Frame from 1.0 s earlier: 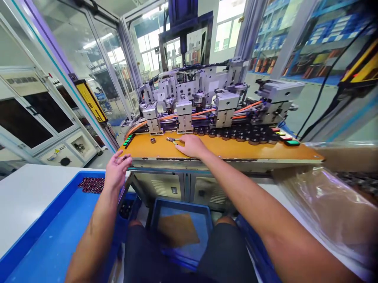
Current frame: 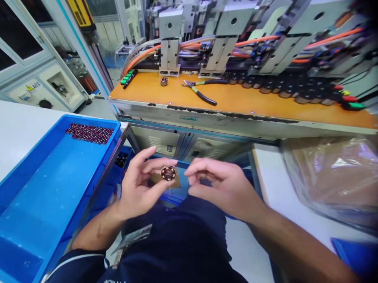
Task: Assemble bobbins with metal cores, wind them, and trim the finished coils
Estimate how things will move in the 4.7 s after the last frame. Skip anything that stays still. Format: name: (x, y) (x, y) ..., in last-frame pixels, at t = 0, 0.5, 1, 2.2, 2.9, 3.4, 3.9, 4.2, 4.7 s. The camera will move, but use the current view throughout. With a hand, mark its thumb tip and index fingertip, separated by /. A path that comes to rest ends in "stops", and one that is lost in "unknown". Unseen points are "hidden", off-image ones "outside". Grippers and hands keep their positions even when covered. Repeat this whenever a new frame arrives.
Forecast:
copper-wound ring coil: (168, 173) (172, 180) (172, 184) (183, 204) (176, 198) (174, 199) (173, 201) (176, 202) (177, 201)
left hand: (172, 184)/(155, 149) (176, 190)/(161, 152) (177, 194)/(182, 176) (184, 214)/(191, 197) (181, 209)/(187, 189) (179, 216)/(181, 189) (180, 223)/(182, 192) (177, 220)/(182, 194) (179, 214)/(183, 191)
right hand: (179, 194)/(184, 187) (182, 186)/(186, 185) (188, 184)/(192, 189) (179, 189)/(183, 189) (187, 192)/(192, 198) (189, 193)/(194, 205) (193, 207)/(197, 214) (193, 203)/(187, 194) (190, 198)/(186, 200)

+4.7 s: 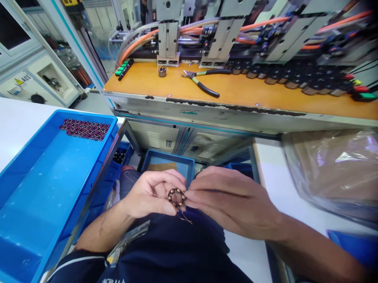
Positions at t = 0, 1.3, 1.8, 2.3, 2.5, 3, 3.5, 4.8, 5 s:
copper-wound ring coil: (177, 198) (185, 195) (187, 194) (179, 184) (177, 196) (176, 183) (183, 180) (196, 173) (197, 170)
left hand: (179, 218)/(184, 192) (180, 192)/(189, 190) (171, 201)/(172, 183) (174, 215)/(167, 189) (161, 202)/(167, 185) (173, 209)/(156, 189) (184, 194)/(182, 179) (163, 156)/(167, 154) (175, 173)/(173, 158)
right hand: (191, 200)/(188, 202) (200, 193)/(197, 196) (202, 188)/(199, 192) (191, 186)/(194, 188) (190, 191)/(191, 197) (196, 179)/(191, 183) (203, 186)/(199, 191) (192, 180)/(197, 168) (201, 168)/(202, 167)

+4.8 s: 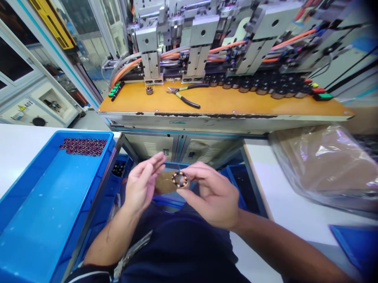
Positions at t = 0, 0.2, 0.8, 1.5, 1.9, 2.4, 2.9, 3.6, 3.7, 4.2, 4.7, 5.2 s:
copper-wound ring coil: (180, 180) (182, 178) (175, 186) (170, 189) (158, 187) (131, 178) (145, 175) (153, 177) (154, 177) (155, 177) (155, 183) (155, 187)
green and black wire cutters: (182, 94) (182, 94) (182, 94) (182, 94) (182, 94) (183, 99) (193, 185) (181, 202) (181, 202) (182, 203) (188, 203) (184, 206)
left hand: (153, 167)/(157, 166) (166, 182)/(162, 168) (176, 196)/(178, 179) (171, 198)/(176, 188) (159, 197)/(163, 191) (135, 185)/(135, 179) (147, 183)/(147, 178) (154, 186)/(156, 179) (155, 186)/(157, 179) (155, 187)/(157, 180) (156, 195)/(138, 185) (154, 199)/(139, 188)
right hand: (178, 187)/(180, 176) (187, 176)/(186, 175) (182, 191)/(181, 192) (188, 189)/(183, 189) (171, 153)/(177, 157) (175, 111)/(183, 102) (193, 194)/(181, 173) (188, 224)/(172, 188) (189, 224)/(172, 189) (187, 219)/(171, 189) (201, 226)/(180, 189) (197, 231)/(174, 192)

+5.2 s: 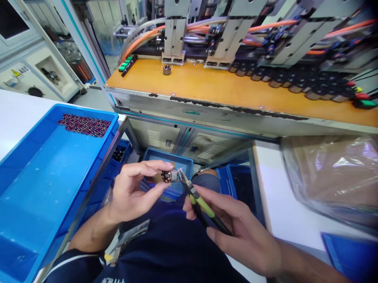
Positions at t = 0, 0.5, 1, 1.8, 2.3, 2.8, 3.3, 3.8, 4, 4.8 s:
copper-wound ring coil: (169, 176) (167, 176) (166, 173) (76, 177) (54, 140) (58, 129) hidden hidden hidden hidden
copper-wound ring coil: (167, 70) (167, 70) (167, 70) (167, 70) (167, 70) (167, 70) (167, 70) (160, 57) (166, 67) (173, 162)
green and black wire cutters: (197, 200) (195, 199) (197, 192) hidden hidden hidden (206, 73) (217, 74) stops
left hand: (164, 188)/(155, 175) (162, 188)/(153, 175) (162, 186)/(155, 169) (75, 172)/(79, 169) (56, 134)/(54, 135) (64, 126)/(59, 126) (120, 78)/(114, 63) (175, 47)/(168, 38) (182, 69)/(170, 35) (177, 175)/(165, 137)
right hand: (208, 226)/(193, 184) (204, 225)/(190, 187) (201, 213)/(186, 179) unknown

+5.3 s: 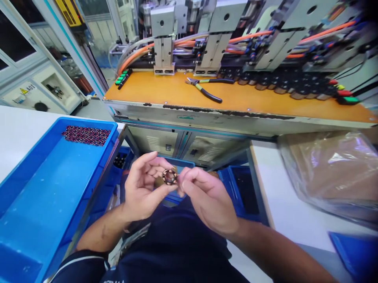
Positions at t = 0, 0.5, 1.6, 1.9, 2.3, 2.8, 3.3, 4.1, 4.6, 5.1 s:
copper-wound ring coil: (169, 177) (178, 185) (183, 200) (184, 202) (181, 197) (179, 202) (176, 204) (178, 202) (179, 195) (184, 186)
left hand: (177, 190)/(160, 155) (180, 197)/(179, 173) (184, 212)/(192, 194) (185, 215)/(192, 194) (184, 212)/(187, 191) (181, 221)/(186, 193) (182, 233)/(186, 195) (180, 222)/(186, 195) (185, 214)/(187, 186) (182, 197)/(183, 181)
right hand: (182, 183)/(185, 191) (193, 187)/(194, 195) (195, 192)/(198, 190) (179, 185)/(188, 191) (190, 191)/(193, 199) (191, 197)/(195, 210) (189, 202)/(193, 213) (191, 205)/(188, 203) (195, 194)/(190, 196) (197, 187)/(195, 192)

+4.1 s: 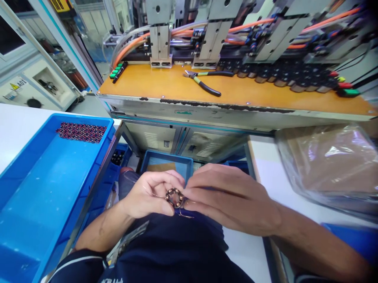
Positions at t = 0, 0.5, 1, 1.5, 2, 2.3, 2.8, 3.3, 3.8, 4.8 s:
copper-wound ring coil: (174, 198) (177, 190) (181, 182) (186, 192) (181, 184) (179, 201) (170, 185) (173, 178) (183, 191) (173, 178)
left hand: (175, 219)/(182, 192) (181, 211)/(183, 183) (179, 194)/(179, 177) (168, 196)/(181, 180) (178, 212)/(162, 193) (168, 204)/(179, 191) (161, 214)/(150, 193) (172, 198)/(167, 183) (180, 192)/(185, 188) (176, 193)/(166, 180)
right hand: (187, 202)/(185, 200) (191, 190)/(186, 193) (194, 183)/(191, 189) (200, 193)/(198, 198) (195, 182)/(193, 186) unknown

